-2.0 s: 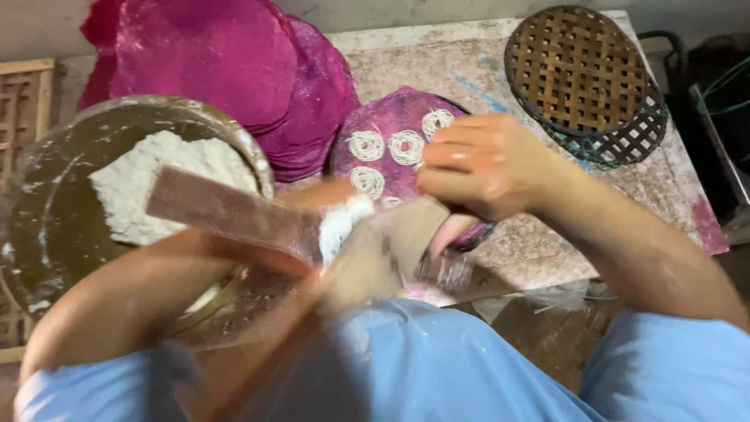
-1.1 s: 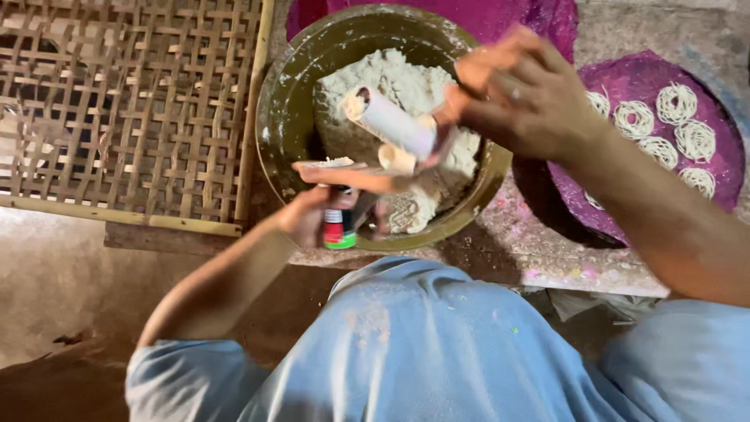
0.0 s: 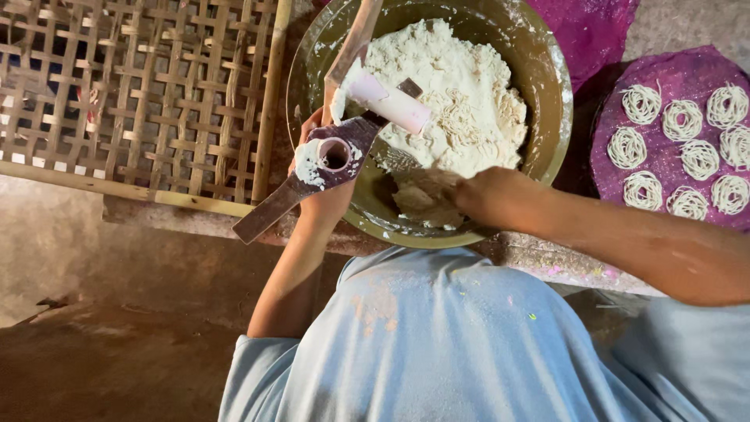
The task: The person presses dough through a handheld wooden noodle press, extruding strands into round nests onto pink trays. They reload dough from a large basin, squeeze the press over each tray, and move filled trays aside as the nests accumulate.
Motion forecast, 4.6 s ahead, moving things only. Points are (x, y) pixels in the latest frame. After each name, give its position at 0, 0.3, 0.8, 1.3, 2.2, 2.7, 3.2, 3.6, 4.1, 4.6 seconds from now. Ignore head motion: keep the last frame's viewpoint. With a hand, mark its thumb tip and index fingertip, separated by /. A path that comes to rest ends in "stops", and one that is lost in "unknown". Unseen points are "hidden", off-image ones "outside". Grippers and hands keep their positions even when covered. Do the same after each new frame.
wooden noodle press: (334, 141) (344, 129) (392, 121) (361, 70) (410, 101) (406, 104) (363, 57) (373, 55) (395, 91) (271, 58)
dough knife: (448, 196) (485, 216) (433, 133) (421, 125) (443, 121) (435, 127) (423, 126) (431, 129) (461, 109) (489, 102)
left hand: (359, 143)/(335, 101) (364, 139)/(354, 105) (416, 149)/(418, 109) (377, 97)/(353, 41) (419, 142)/(425, 95) (415, 144)/(425, 100) (359, 80)/(364, 35) (379, 77)/(372, 15) (397, 108)/(408, 52) (309, 109)/(265, 42)
right hand: (465, 204)/(454, 193) (509, 222)/(485, 214) (462, 143)/(457, 133) (441, 147)/(431, 108) (470, 141)/(471, 138) (456, 153)/(452, 134) (441, 157)/(432, 116) (446, 156)/(440, 125) (468, 127)/(456, 107) (489, 128)/(477, 112)

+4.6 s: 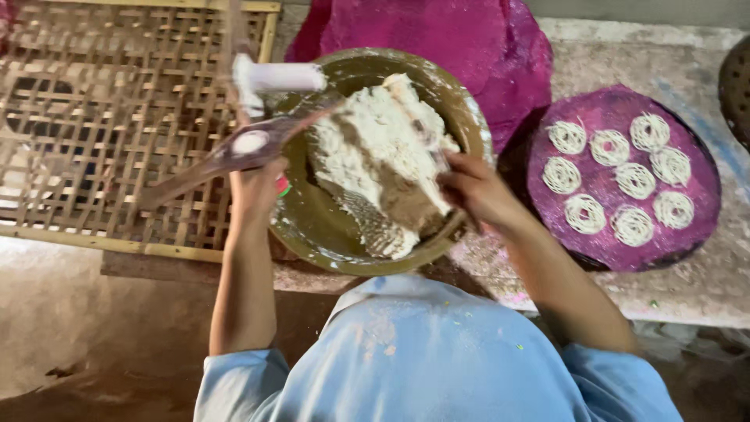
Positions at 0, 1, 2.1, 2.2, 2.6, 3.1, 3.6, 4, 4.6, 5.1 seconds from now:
wooden noodle press: (250, 129) (699, 228) (708, 184) (697, 181) (680, 166) (629, 128) (631, 123) (618, 117) outside (737, 268)
dough knife: (431, 147) (405, 176) stops
round pink mesh sheet: (623, 176) (623, 176) (610, 190) (631, 185) (631, 185) (631, 185) (631, 185) (631, 185) (631, 185) (619, 187)
left hand: (283, 167)/(246, 117) (640, 276)/(662, 248) (512, 244)/(503, 228) (507, 237)/(481, 210) (551, 90)/(607, 69) (510, 78)/(528, 85) (508, 72)/(525, 80) (509, 91)/(528, 104) (485, 185)/(482, 169) (505, 200)/(493, 200)
right hand: (440, 170)/(430, 157) (648, 279)/(700, 212) (699, 263)/(657, 236) (705, 248)/(650, 234) (672, 202)/(626, 239) (639, 168)/(624, 210) (633, 160)/(628, 197) (635, 151)/(620, 177) outside/(724, 209) (681, 293)/(733, 305)

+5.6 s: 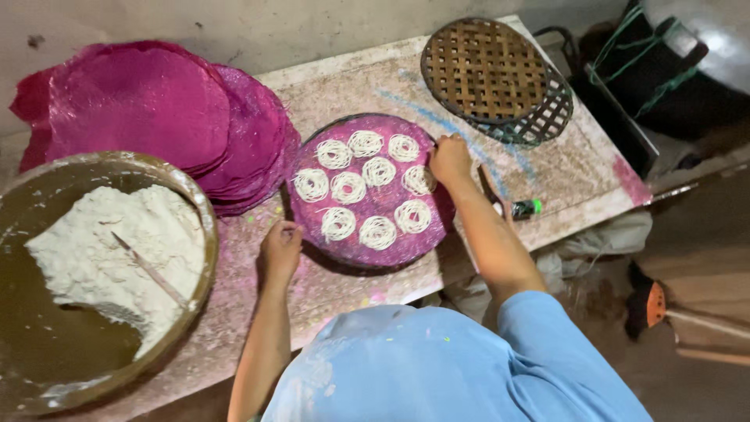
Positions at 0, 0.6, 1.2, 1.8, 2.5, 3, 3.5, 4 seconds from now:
wooden noodle press: (502, 213) (502, 213) (502, 213) (502, 213) (502, 213) (495, 204) (505, 191) (520, 139)
round pink mesh sheet: (369, 191) (363, 197) (379, 181) (493, 70) (491, 81) stops
round pink mesh sheet: (138, 108) (138, 108) (138, 108) (138, 108) (138, 108) (144, 114) (137, 94) (342, 136)
left hand: (302, 226)/(297, 226) (279, 236)/(274, 236) (281, 215)/(281, 214) (423, 70)/(423, 69) (225, 191)/(216, 181) (224, 141)/(205, 127) (184, 117)/(160, 87) (361, 204)/(367, 190)
right hand: (426, 142)/(435, 136) (405, 151)/(409, 142) (407, 131)/(410, 131) (537, 25)/(544, 19) (475, 236)/(513, 193) (461, 258)/(514, 224) (491, 255)/(510, 233) (528, 221)/(507, 192)

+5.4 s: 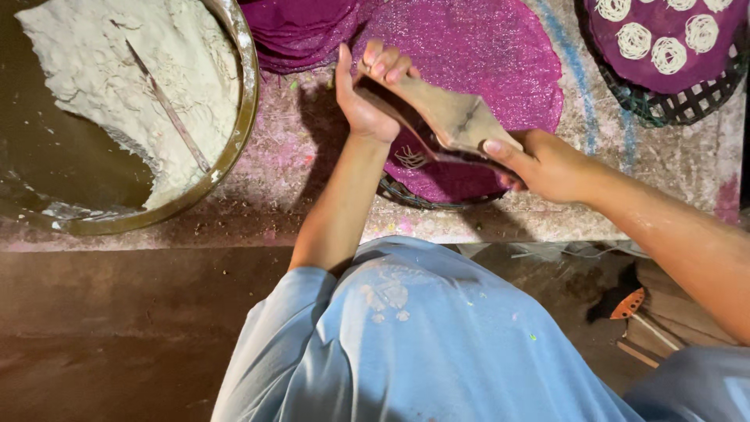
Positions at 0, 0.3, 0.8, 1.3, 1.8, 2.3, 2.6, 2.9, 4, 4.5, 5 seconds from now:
wooden noodle press: (445, 121) (435, 126) (442, 105) (450, 88) (394, 80) (398, 76) (399, 45) (408, 46) (581, 91) (580, 97) (588, 106)
left hand: (336, 44)/(365, 65) (319, 44)/(353, 64) (387, 77)/(410, 87) (358, 92)/(369, 65) (276, 16)/(315, 39) (287, 20)/(321, 39) outside/(334, 2) (356, 37)/(391, 56) (382, 118)/(386, 115) (389, 133)/(396, 124) (382, 99)/(385, 96)
right hand: (487, 144)/(503, 178) (477, 144)/(484, 178) (487, 130)/(490, 155) (500, 122)/(491, 153) (442, 96)/(446, 119) (447, 86)/(460, 117) (455, 67)/(467, 86) (454, 71)/(462, 87) (589, 151)/(538, 150) (583, 155)/(532, 152) (587, 164)/(538, 157)

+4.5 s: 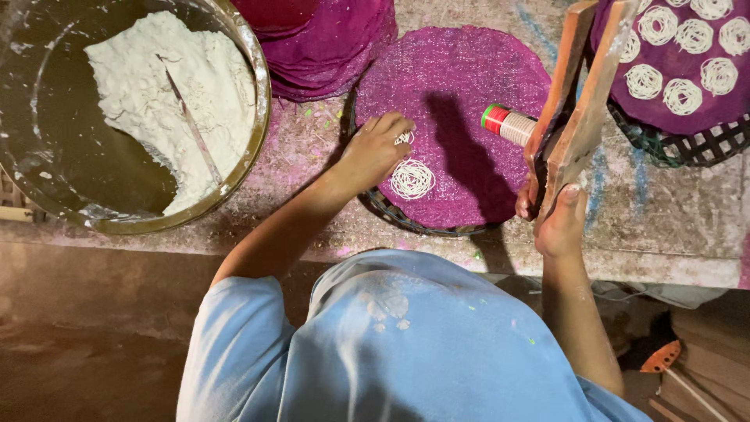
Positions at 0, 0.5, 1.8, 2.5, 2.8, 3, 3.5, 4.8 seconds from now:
wooden noodle press: (560, 135) (568, 143) (167, 176) (116, 121) (106, 122) (109, 122) (144, 125) (148, 105)
dough knife: (192, 124) (192, 124) (192, 124) (262, 122) (258, 144) (275, 176) (259, 162) (94, 118)
left hand: (398, 159)/(406, 151) (394, 127)/(396, 125) (135, 166)/(149, 139) (150, 138)/(118, 107) (144, 125)/(106, 98) (140, 127)/(107, 99) (167, 137)/(134, 98) (174, 124)/(125, 59)
right hand: (581, 190)/(535, 185) (588, 199)/(542, 190) (276, 208)/(291, 191) (278, 117)/(285, 127) (300, 154)/(275, 149) (306, 184)/(285, 175) (299, 175)/(286, 165) (168, 133)/(155, 110)

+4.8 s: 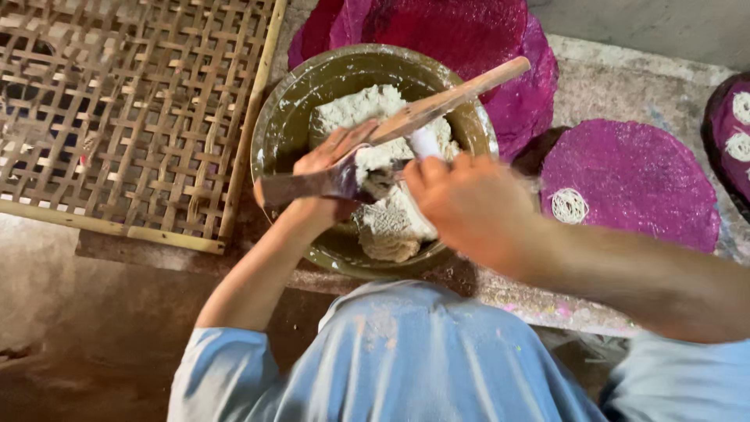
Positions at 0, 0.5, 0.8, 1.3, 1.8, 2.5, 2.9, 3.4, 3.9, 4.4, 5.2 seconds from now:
wooden noodle press: (366, 158) (342, 135) (346, 130) (330, 120) (489, 252) (557, 188) (717, 204) (655, 224) (629, 236) (600, 215) (585, 199)
dough knife: (401, 173) (381, 165) (404, 158) (377, 218) stops
round pink mesh sheet: (629, 199) (629, 199) (629, 199) (629, 199) (629, 199) (629, 199) (576, 203) (582, 214) (623, 207) stops
round woven bamboo tray: (621, 211) (621, 211) (621, 211) (621, 211) (621, 211) (621, 211) (565, 213) (578, 225) (619, 220) stops
left hand: (376, 176)/(369, 120) (344, 136)/(336, 125) (358, 160)/(349, 127) (343, 170)/(346, 151) (463, 267)/(467, 235) (546, 225)/(566, 191) (523, 142)/(518, 132) (510, 230)/(486, 197) (585, 162)/(612, 143) (529, 137)/(555, 140) (534, 135)/(562, 153)
right hand: (439, 190)/(424, 169) (398, 193)/(383, 156) (415, 180)/(407, 144) (414, 188)/(408, 144) (572, 296)/(609, 230) (630, 306)/(554, 257) (688, 301)/(657, 231) (686, 305)/(626, 260) (678, 277)/(662, 323) (647, 252)/(618, 285) (639, 236)/(617, 258)

